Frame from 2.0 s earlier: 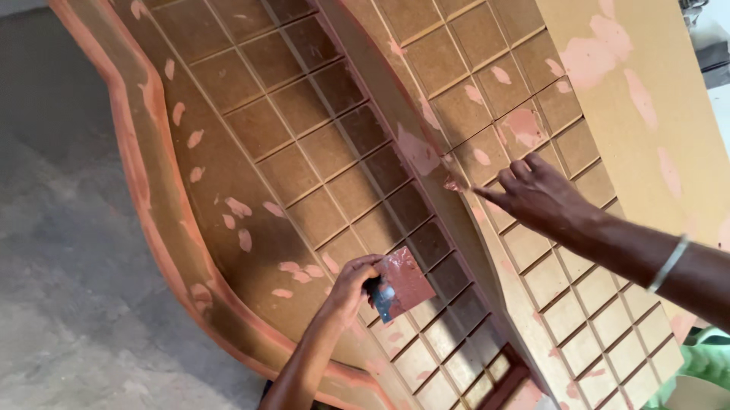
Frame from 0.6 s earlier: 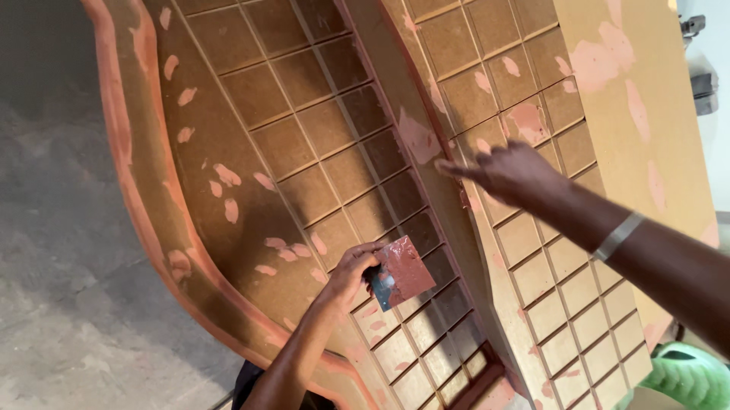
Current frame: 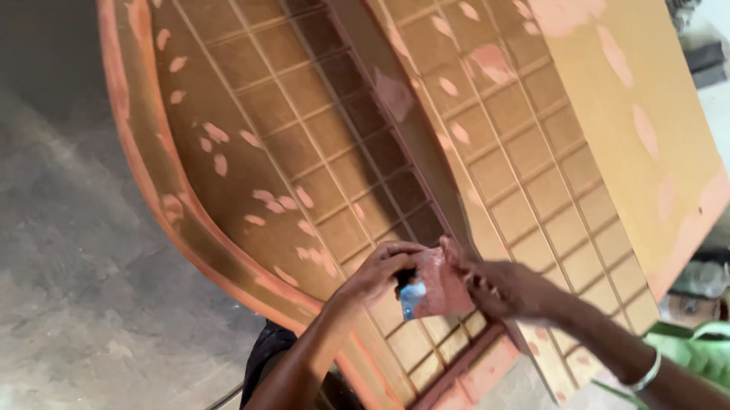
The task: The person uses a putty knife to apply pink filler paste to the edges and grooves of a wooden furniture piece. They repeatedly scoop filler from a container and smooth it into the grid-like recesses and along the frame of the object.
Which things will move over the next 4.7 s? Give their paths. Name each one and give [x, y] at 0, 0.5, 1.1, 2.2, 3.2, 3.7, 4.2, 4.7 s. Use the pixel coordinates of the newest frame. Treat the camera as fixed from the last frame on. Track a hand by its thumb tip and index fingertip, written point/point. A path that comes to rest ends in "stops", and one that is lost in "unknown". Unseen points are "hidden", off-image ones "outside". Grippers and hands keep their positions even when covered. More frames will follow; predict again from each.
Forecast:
metal putty scraper with pink filler: [432, 285] outside [478, 337] [432, 351] [476, 394] [491, 381] [540, 397] [502, 388]
left hand: [414, 260]/[426, 256] outside [451, 330]/[460, 317] [405, 350]/[414, 348] [448, 400]/[456, 385] [464, 392]/[467, 376] [516, 393]/[524, 378] [480, 399]/[482, 381]
right hand: [480, 293]/[451, 243] outside [548, 376]/[516, 356] [508, 248]/[470, 233] [538, 292]/[491, 287] [525, 276]/[484, 267] [593, 409]/[558, 394] [558, 342]/[516, 342]

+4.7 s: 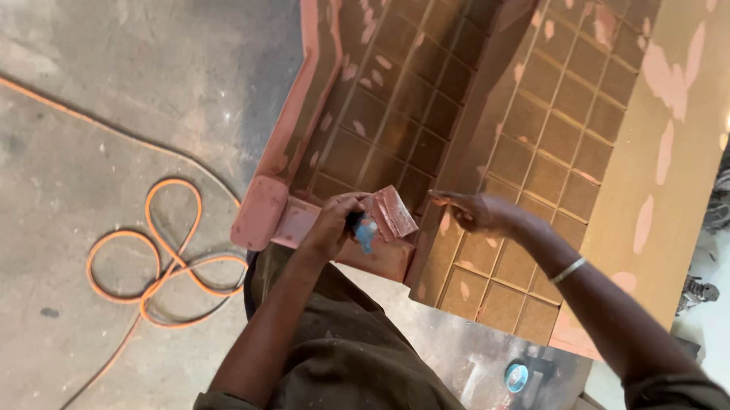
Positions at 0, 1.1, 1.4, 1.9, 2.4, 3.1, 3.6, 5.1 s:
metal putty scraper with pink filler: [382, 218] [342, 248] [336, 282] [396, 360] [448, 374] [433, 281] [516, 313] [450, 311]
left hand: [358, 203]/[374, 198] [316, 232]/[326, 234] [310, 262]/[319, 268] [386, 333]/[404, 330] [454, 347]/[455, 352] [438, 262]/[441, 264] [520, 300]/[525, 293] [453, 286]/[461, 290]
right hand: [462, 222]/[433, 187] [463, 297]/[419, 273] [442, 296]/[419, 260] [438, 399]/[444, 349] outside/[477, 405] [495, 357]/[497, 341] [489, 359]/[507, 354] [488, 376]/[490, 343]

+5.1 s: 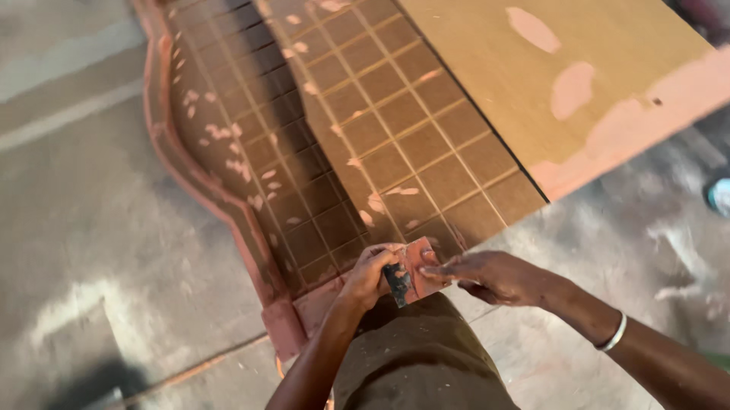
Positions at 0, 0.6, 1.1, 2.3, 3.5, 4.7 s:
metal putty scraper with pink filler: [414, 271] [386, 315] [448, 319] [477, 293] [497, 290] [530, 359]
left hand: [396, 255]/[407, 251] [378, 341]/[370, 327] [446, 343]/[436, 332] [475, 314]/[468, 307] [496, 315]/[486, 307] [498, 367]/[499, 350]
right hand: [469, 289]/[431, 272] [445, 283]/[406, 291] [418, 278]/[411, 305] [511, 248]/[495, 274] [552, 172]/[535, 204] [538, 339]/[497, 353]

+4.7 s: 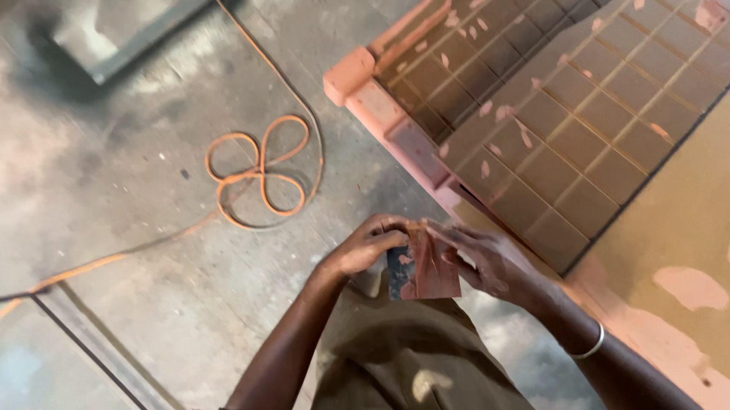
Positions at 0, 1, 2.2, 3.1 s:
metal putty scraper with pink filler: [422, 265] [301, 42] outside outside
left hand: [406, 237]/[419, 238] [284, 14]/[303, 21] outside outside
right hand: [450, 262]/[431, 220] [330, 41]/outside outside outside

